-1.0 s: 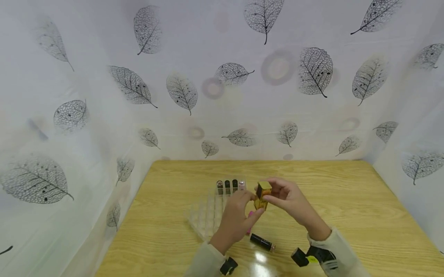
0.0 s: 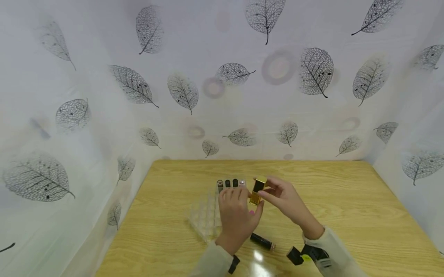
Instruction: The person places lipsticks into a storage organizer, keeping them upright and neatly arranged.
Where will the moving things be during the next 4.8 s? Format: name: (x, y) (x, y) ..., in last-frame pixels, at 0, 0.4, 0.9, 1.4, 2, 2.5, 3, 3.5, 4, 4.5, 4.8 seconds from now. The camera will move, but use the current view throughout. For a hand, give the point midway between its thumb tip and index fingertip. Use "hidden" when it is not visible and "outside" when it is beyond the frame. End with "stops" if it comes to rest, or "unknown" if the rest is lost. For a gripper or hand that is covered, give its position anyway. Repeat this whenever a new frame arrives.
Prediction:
gold and black square lipstick: (257, 191) (252, 186) (239, 182) (235, 183) (234, 186) (234, 187) (235, 192) stops
left hand: (257, 200) (233, 202) (194, 203) stops
right hand: (261, 193) (253, 184) (239, 178) (235, 179) (234, 182) (234, 185) (236, 184) (248, 205) (255, 238) (258, 244) (260, 245)

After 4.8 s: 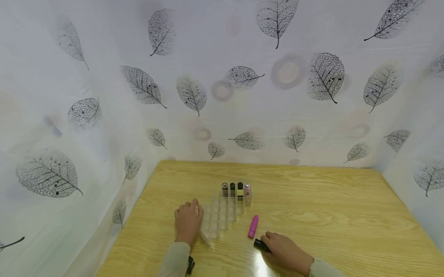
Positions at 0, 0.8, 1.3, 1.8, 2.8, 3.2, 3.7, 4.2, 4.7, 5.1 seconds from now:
black round lipstick: (264, 247) (263, 214) (269, 192) (273, 185) (263, 199) (267, 198) (266, 199) (271, 196) (262, 189) (248, 183)
left hand: (198, 207) (198, 207) (198, 206) (199, 206) (263, 196) (260, 204) (267, 209) (215, 202) (202, 209) (202, 208)
right hand: (265, 250) (260, 216) (267, 192) (272, 186) (263, 202) (271, 194) (266, 196) (270, 193) (260, 187) (247, 180)

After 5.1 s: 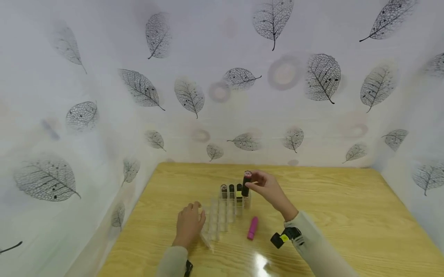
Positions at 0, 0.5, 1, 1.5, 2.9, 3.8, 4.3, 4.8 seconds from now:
black round lipstick: (246, 184) (247, 191) (250, 196) (248, 197) (237, 185) (231, 190) (231, 199) (231, 199)
left hand: (201, 210) (235, 200) (252, 201) (250, 203) (201, 201) (200, 208) stops
right hand: (245, 181) (245, 188) (248, 189) (246, 189) (236, 183) (230, 188) (231, 190) (239, 190)

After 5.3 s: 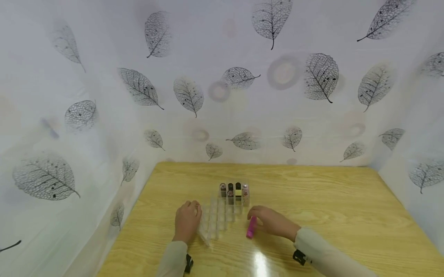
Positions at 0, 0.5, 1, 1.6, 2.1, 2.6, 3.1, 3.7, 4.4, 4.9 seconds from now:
pink lipstick: (251, 226) (251, 228) (251, 226) (256, 197) (257, 195) (252, 198) (258, 194) (254, 193) (234, 185) (222, 187)
left hand: (198, 207) (198, 207) (198, 207) (198, 207) (200, 199) (249, 194) (251, 203) (246, 207) (195, 208) (195, 209)
right hand: (250, 223) (251, 229) (251, 229) (253, 198) (256, 196) (252, 201) (258, 193) (253, 189) (233, 184) (219, 188)

